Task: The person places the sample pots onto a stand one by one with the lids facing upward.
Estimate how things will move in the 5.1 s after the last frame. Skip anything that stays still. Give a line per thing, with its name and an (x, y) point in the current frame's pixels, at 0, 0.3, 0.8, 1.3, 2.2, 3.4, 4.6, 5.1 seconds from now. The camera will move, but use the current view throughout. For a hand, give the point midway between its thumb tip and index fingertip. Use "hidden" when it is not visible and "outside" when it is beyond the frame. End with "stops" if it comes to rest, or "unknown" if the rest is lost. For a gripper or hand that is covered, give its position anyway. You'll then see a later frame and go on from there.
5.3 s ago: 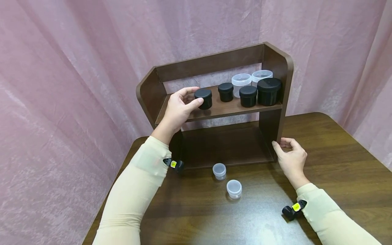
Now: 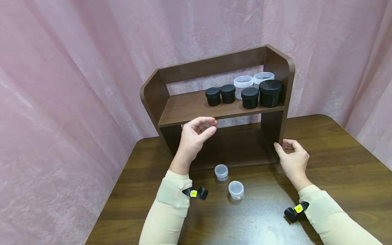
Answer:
small clear lidded pot: (236, 191) (236, 191) (236, 191) (236, 191) (237, 192) (237, 193) (235, 182) (230, 171)
left hand: (213, 125) (223, 152) (236, 171) (235, 180) (239, 191) (238, 191) (234, 179) (228, 168)

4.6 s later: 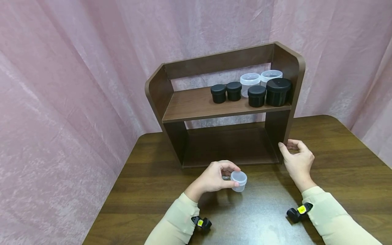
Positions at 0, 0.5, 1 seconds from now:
small clear lidded pot: (239, 181) (234, 170) (231, 149)
left hand: (237, 178) (232, 167) (228, 145)

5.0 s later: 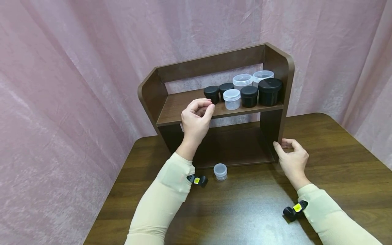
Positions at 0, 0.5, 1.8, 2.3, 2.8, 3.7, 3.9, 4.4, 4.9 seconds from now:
left hand: (210, 106) (203, 128) (215, 161) (219, 167) (219, 168) (219, 168) (219, 169) (220, 167) (219, 165)

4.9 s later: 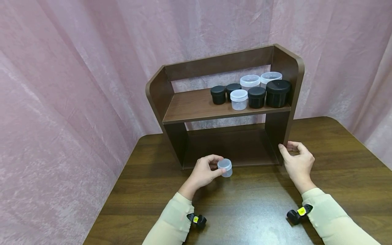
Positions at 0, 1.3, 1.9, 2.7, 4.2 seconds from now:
small clear lidded pot: (225, 167) (224, 163) (219, 159) (213, 135) (223, 102)
left hand: (223, 165) (220, 161) (216, 157) (208, 134) (220, 99)

